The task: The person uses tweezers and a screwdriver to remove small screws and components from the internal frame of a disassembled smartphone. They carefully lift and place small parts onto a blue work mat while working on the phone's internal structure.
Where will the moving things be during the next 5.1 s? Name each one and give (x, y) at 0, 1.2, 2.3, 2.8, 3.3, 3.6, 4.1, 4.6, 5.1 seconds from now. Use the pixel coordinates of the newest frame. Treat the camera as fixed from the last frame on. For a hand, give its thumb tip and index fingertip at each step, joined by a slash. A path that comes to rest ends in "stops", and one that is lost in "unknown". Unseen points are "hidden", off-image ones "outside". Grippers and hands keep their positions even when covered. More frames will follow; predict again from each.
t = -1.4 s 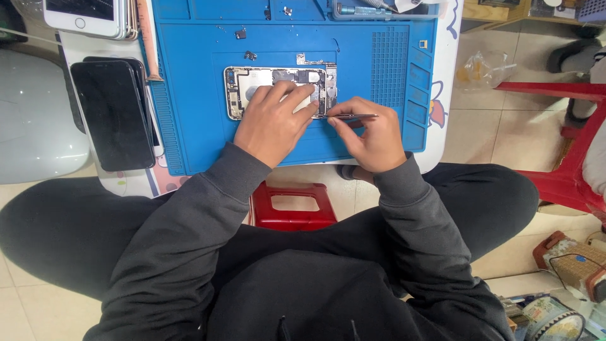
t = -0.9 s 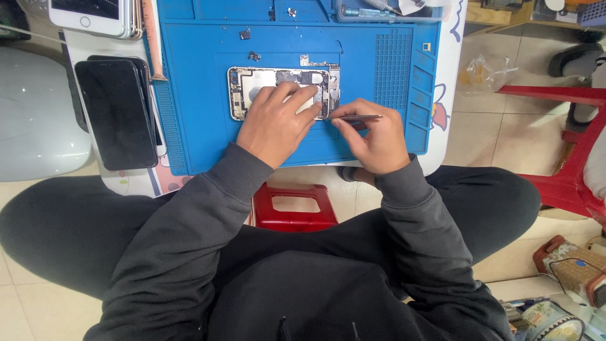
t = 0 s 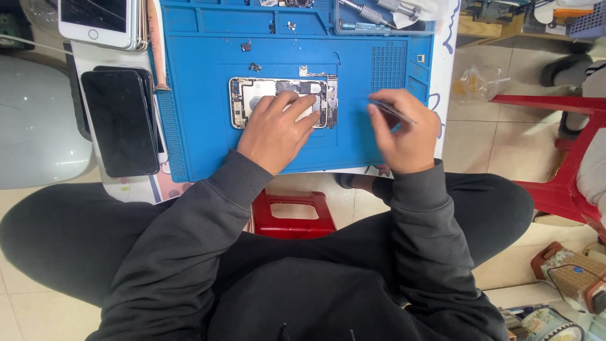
metal tweezers: (391, 111) (364, 106) stops
silver-gray precision screwdriver: (390, 5) (391, 1) (382, 100) (347, 124) (342, 125) (341, 125) (338, 127) (324, 118) (321, 116)
right hand: (373, 104)/(372, 98) (399, 6)/(404, 1) (367, 103)/(368, 96) (332, 127)/(333, 119) (331, 129)/(330, 121) (331, 128)/(329, 119) (329, 130)/(326, 123) (321, 125)/(321, 109) (324, 119)/(318, 107)

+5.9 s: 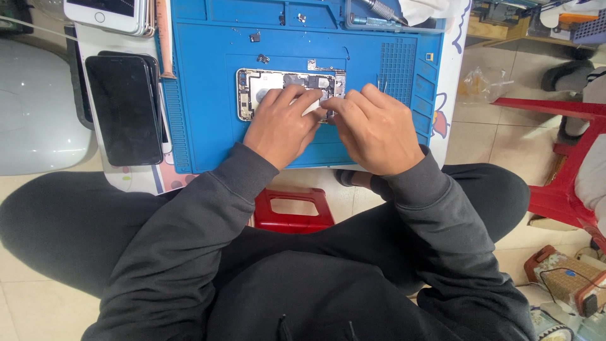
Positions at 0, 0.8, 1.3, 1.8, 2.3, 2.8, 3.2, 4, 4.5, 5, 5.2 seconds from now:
metal tweezers: (383, 85) (383, 85) (383, 85) (383, 85) (383, 85) (383, 85) (390, 114) (359, 194) (322, 155) (285, 144) (267, 144)
silver-gray precision screwdriver: (330, 113) (331, 113) (419, 28) outside outside outside stops
left hand: (317, 119)/(315, 118) (317, 119)/(314, 120) (316, 121)/(323, 110) (317, 123)/(323, 108) (318, 129)/(320, 113) (320, 134)/(320, 118) (319, 135)/(322, 118) (324, 158)/(324, 157) (278, 141)/(282, 145) (223, 100)/(218, 110) (220, 99)/(217, 84)
right hand: (336, 114)/(326, 104) (331, 114)/(326, 106) (432, 22)/(427, 23) outside outside (428, 38)/(420, 26) (375, 111)/(376, 101) (345, 180)/(329, 180) (298, 147)/(301, 141) (266, 137)/(267, 135) (255, 136)/(253, 134)

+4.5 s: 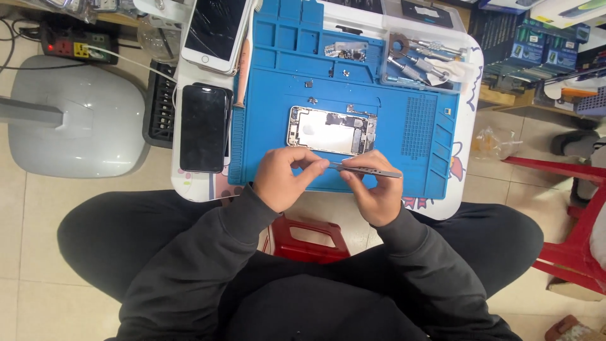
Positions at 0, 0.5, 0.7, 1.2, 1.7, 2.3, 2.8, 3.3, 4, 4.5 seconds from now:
metal tweezers: (367, 170) (330, 162) (316, 160) (315, 161) (350, 157) (398, 156) (447, 178) (424, 183) (417, 183) (398, 160)
left hand: (324, 162)/(326, 166) (285, 125)/(278, 133) (281, 124)/(282, 113) (290, 128)/(289, 119) (309, 147)/(310, 144) (343, 153)/(342, 154) (360, 148)/(363, 150) (363, 156)/(366, 157) (363, 157)/(364, 157) (351, 167)/(351, 148)
right hand: (340, 168)/(343, 164) (311, 160)/(312, 158) (302, 158)/(300, 156) (303, 158)/(300, 155) (331, 153)/(330, 153) (369, 154)/(365, 155) (393, 168)/(399, 165) (383, 172)/(383, 172) (379, 171)/(380, 172) (376, 155)/(374, 154)

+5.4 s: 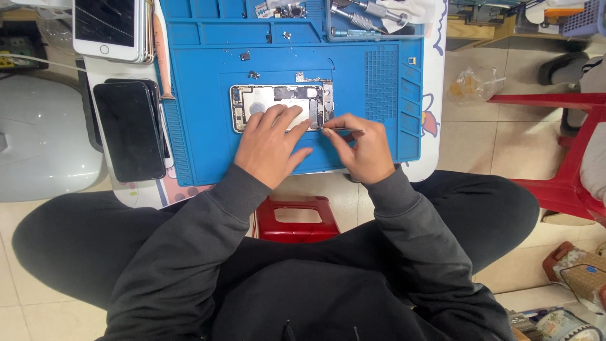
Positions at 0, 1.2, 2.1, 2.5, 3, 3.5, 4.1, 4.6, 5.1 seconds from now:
metal tweezers: (343, 131) (343, 129) (392, 116) (390, 121) (383, 119) stops
silver-gray precision screwdriver: (377, 10) (377, 10) (377, 10) (377, 10) (377, 10) (379, 10) (378, 10) (381, 2) (415, 15)
left hand: (309, 147)/(307, 125) (305, 146)/(304, 129) (306, 146)/(306, 125) (307, 147)/(306, 125) (313, 145)/(309, 116) (315, 141)/(310, 113) (316, 138)/(310, 112) (314, 140)/(310, 114) (311, 137)/(305, 117)
right hand: (327, 130)/(324, 127) (329, 130)/(326, 126) (381, 101)/(378, 98) (392, 116)/(387, 108) (402, 122)/(383, 102) (392, 12)/(390, 11) (388, 17)/(387, 5) (394, 8)/outside outside/(426, 8)

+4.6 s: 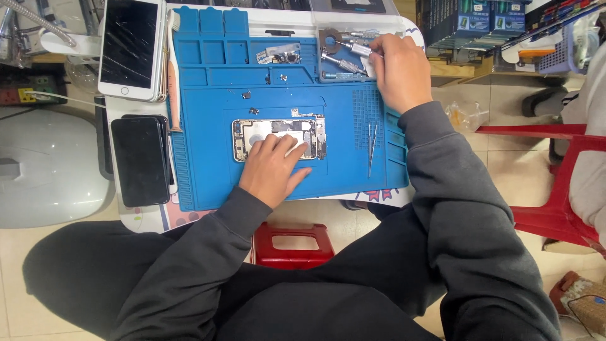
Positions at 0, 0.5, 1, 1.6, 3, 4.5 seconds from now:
silver-gray precision screwdriver: (365, 50) (388, 64) (363, 122) (327, 150) (318, 154) (318, 153)
right hand: (376, 55)/(375, 48) (397, 52)/(398, 58) (351, 125)/(356, 119) (317, 155)/(318, 149) (312, 158)/(309, 150) (312, 156)/(311, 151)

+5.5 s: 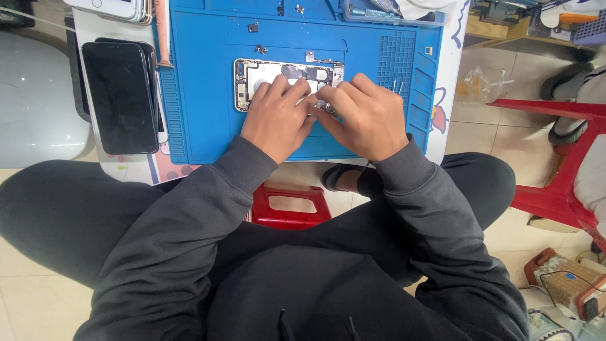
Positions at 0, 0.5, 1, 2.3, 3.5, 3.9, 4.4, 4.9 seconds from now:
metal tweezers: (397, 89) (397, 89) (397, 89) (397, 89) (397, 89) (373, 138) (281, 166) (285, 139)
silver-gray precision screwdriver: (323, 105) (321, 105) (321, 103) (401, 33) outside stops
left hand: (311, 114)/(307, 107) (314, 113)/(309, 107) (314, 113)/(310, 105) (311, 113)/(315, 104) (248, 75)/(252, 61) (231, 85)/(233, 72) (265, 113)/(268, 84) (260, 113)/(265, 79)
right hand: (321, 108)/(321, 95) (319, 107)/(316, 96) (322, 102)/(316, 93) (413, 30)/(410, 27) (401, 79)/(408, 69) (402, 103)/(394, 103) (297, 144)/(298, 137) (289, 125)/(288, 122)

